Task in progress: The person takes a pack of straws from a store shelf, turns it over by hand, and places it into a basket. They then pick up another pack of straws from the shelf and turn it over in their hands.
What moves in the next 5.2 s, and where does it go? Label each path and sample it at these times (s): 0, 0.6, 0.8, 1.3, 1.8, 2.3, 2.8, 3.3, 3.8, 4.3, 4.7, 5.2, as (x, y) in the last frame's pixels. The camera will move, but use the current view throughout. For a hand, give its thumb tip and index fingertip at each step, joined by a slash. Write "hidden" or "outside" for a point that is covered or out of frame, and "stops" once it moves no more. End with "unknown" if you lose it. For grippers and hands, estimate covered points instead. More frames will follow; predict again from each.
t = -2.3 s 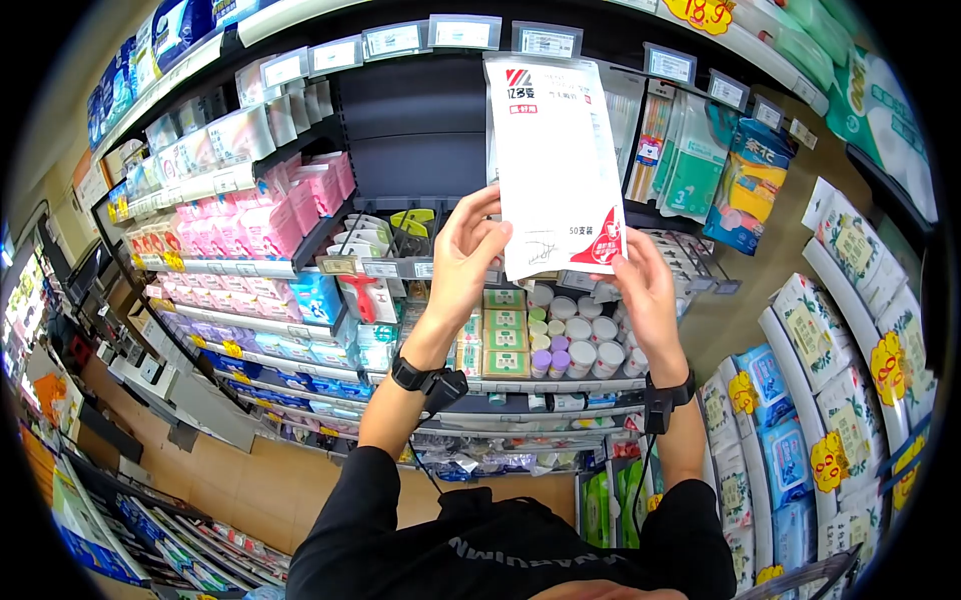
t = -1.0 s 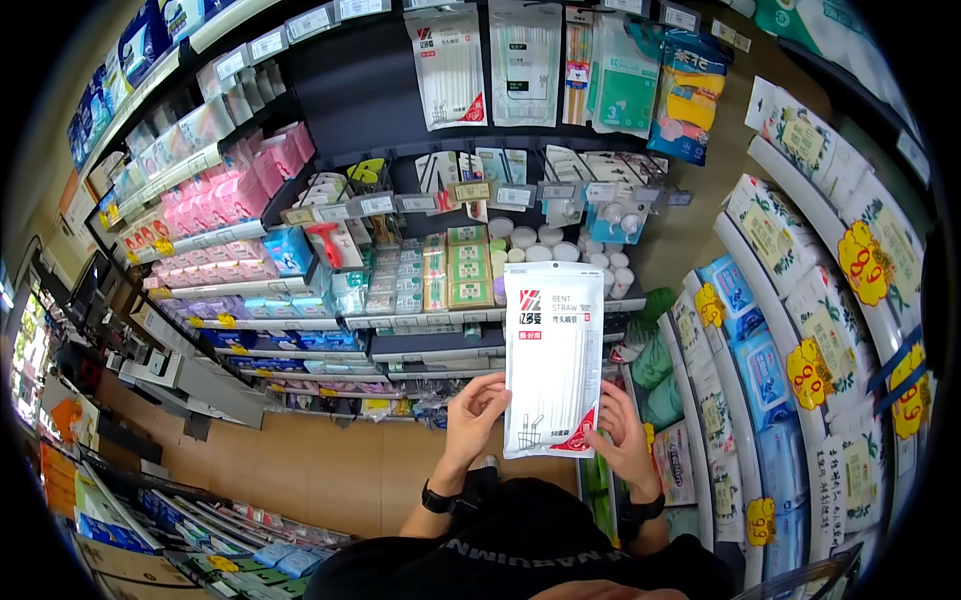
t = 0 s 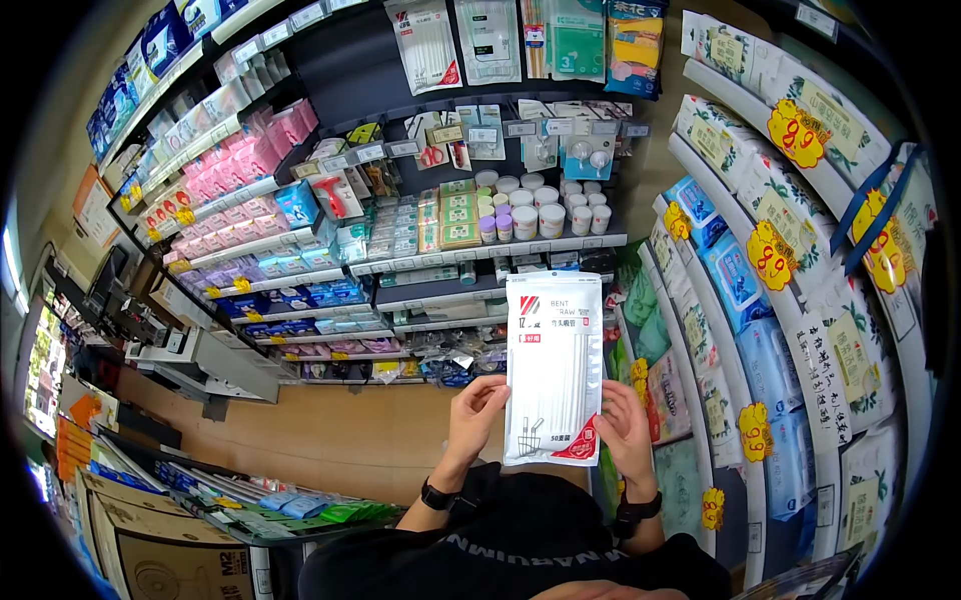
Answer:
white pack of bent straws: (553, 369) (544, 376) (539, 378) (528, 406) (534, 416) (534, 406) (544, 397) stops
left hand: (506, 391)/(507, 379) (498, 398)/(501, 388) (493, 402)/(497, 393) (507, 433)/(531, 403) (532, 449)/(538, 396) (543, 444)/(519, 386) (522, 412)/(509, 380) (499, 401)/(506, 383) stops
right hand: (595, 419)/(605, 382) (587, 427)/(597, 395) (580, 424)/(592, 395) (556, 436)/(563, 410) (550, 446)/(553, 416) (549, 449)/(558, 413) (566, 436)/(575, 411) (581, 427)/(592, 400) stops

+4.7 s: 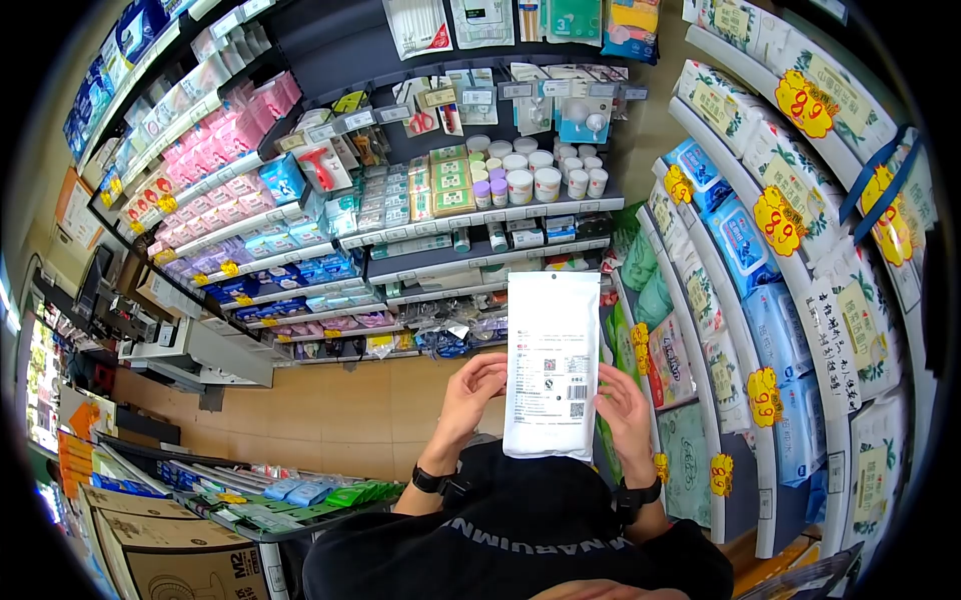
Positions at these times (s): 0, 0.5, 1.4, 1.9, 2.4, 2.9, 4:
white pack of bent straws: (551, 364) (553, 366) (555, 368) (547, 381) (547, 384) (556, 380) (552, 457)
left hand: (505, 374)/(509, 358) (507, 374)/(511, 359) (511, 384)/(514, 364) (529, 394)/(537, 377) (540, 398)/(528, 371) (516, 388)/(517, 369) (504, 463)/(508, 459)
right hand: (594, 401)/(600, 367) (597, 399)/(602, 367) (591, 400)/(598, 373) (561, 420)/(566, 386) (570, 421)/(570, 389) (593, 406)/(589, 387) (585, 485)/(583, 464)

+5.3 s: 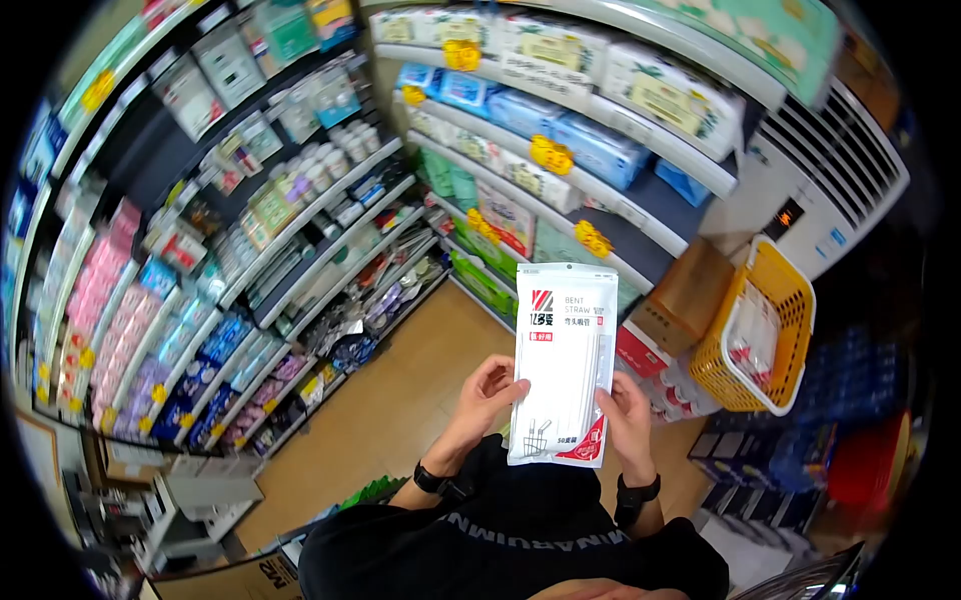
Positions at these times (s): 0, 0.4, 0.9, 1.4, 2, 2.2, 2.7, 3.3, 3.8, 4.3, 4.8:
white pack of bent straws: (562, 364) (662, 370) (749, 351) (776, 330) (757, 310) (753, 313) (745, 316) (748, 315) (746, 324) stops
left hand: (525, 384)/(523, 373) (639, 383)/(641, 359) (744, 349)/(739, 331) (754, 336)/(749, 317) (761, 327)/(754, 314) (761, 327)/(754, 316) (757, 326)/(752, 317) (759, 329)/(756, 320) (752, 324)/(753, 312) (681, 329)/(678, 312) (519, 408)/(511, 385)
right hand: (598, 393)/(596, 374) (687, 407)/(694, 384) (760, 392)/(766, 369) (785, 355)/(790, 342) (764, 327)/(778, 311) (757, 329)/(774, 311) (747, 343)/(766, 323) (748, 344)/(759, 324) (766, 362)/(769, 327) (726, 351)/(720, 312) (611, 387)/(584, 344)

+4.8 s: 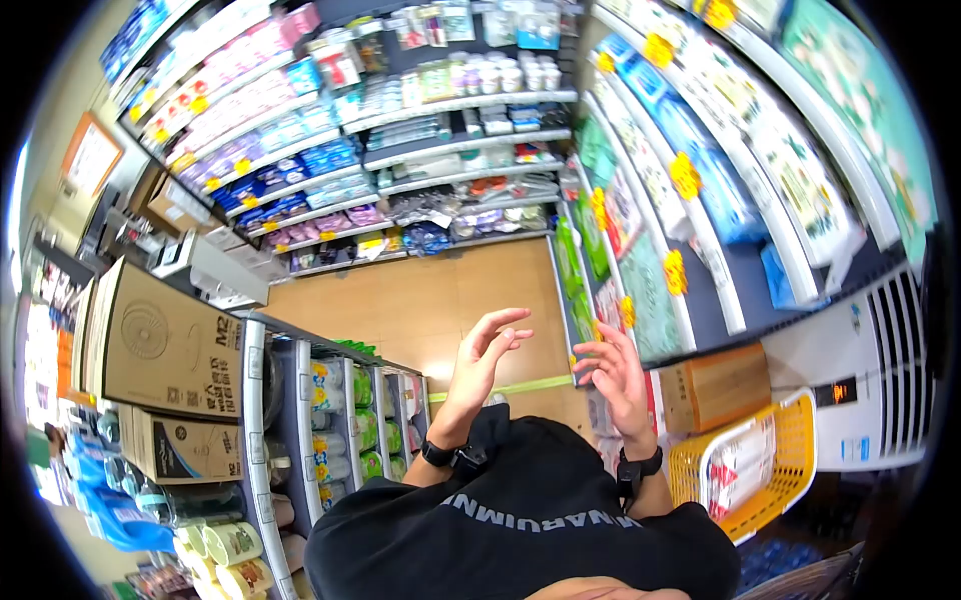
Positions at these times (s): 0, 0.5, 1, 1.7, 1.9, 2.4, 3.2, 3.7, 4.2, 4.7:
left hand: (513, 332)/(522, 312) (412, 312)/(424, 295) (394, 294)/(404, 278) (425, 171)/(434, 165) (437, 151)/(446, 147) (439, 143)/(445, 141) (407, 70)/(413, 68) outside outside outside
right hand: (596, 374)/(602, 325) (497, 339)/(502, 290) (466, 303)/(469, 261) (493, 166)/(490, 143) (505, 145)/(501, 125) (511, 119)/(506, 106) (453, 35)/(451, 26) outside outside outside

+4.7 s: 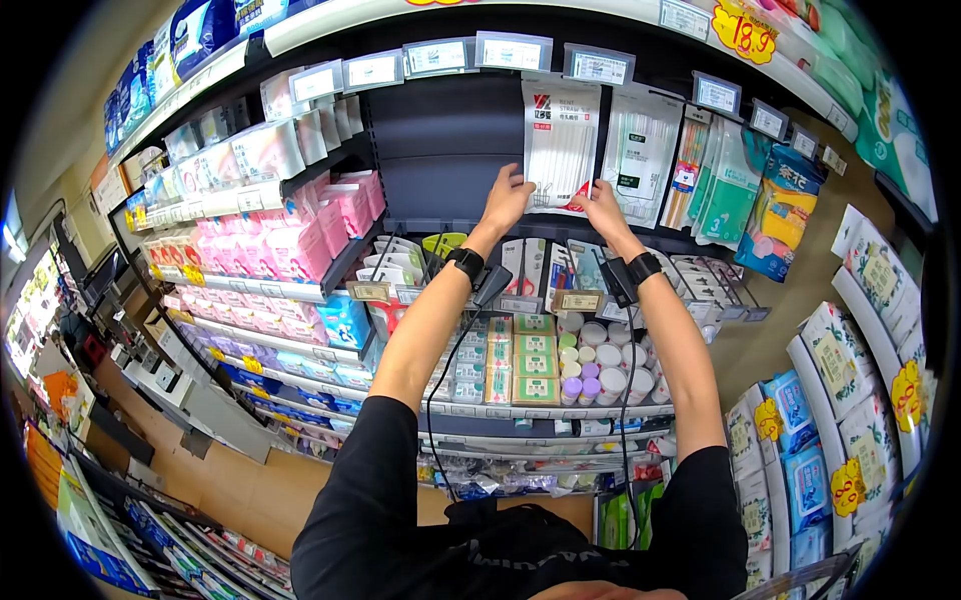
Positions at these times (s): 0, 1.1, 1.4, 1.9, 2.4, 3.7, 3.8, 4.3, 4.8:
white pack of bent straws: (560, 144) (571, 166) (579, 180) (586, 196) (586, 241) (591, 472) (600, 489) (612, 571) (613, 594)
left hand: (532, 183)/(513, 164) (542, 190)/(538, 180) (547, 208)/(545, 194) (552, 227)/(549, 209) (552, 288)/(543, 250) (554, 508)/(557, 496) (563, 528)/(566, 518) outside/(577, 594) outside
right hand: (573, 196)/(595, 181) (612, 217)/(608, 206) (626, 236)/(622, 223) (644, 260)/(640, 243) (642, 324)/(643, 292) (636, 523)/(637, 505) (643, 540)/(646, 518) outside/(664, 583) outside

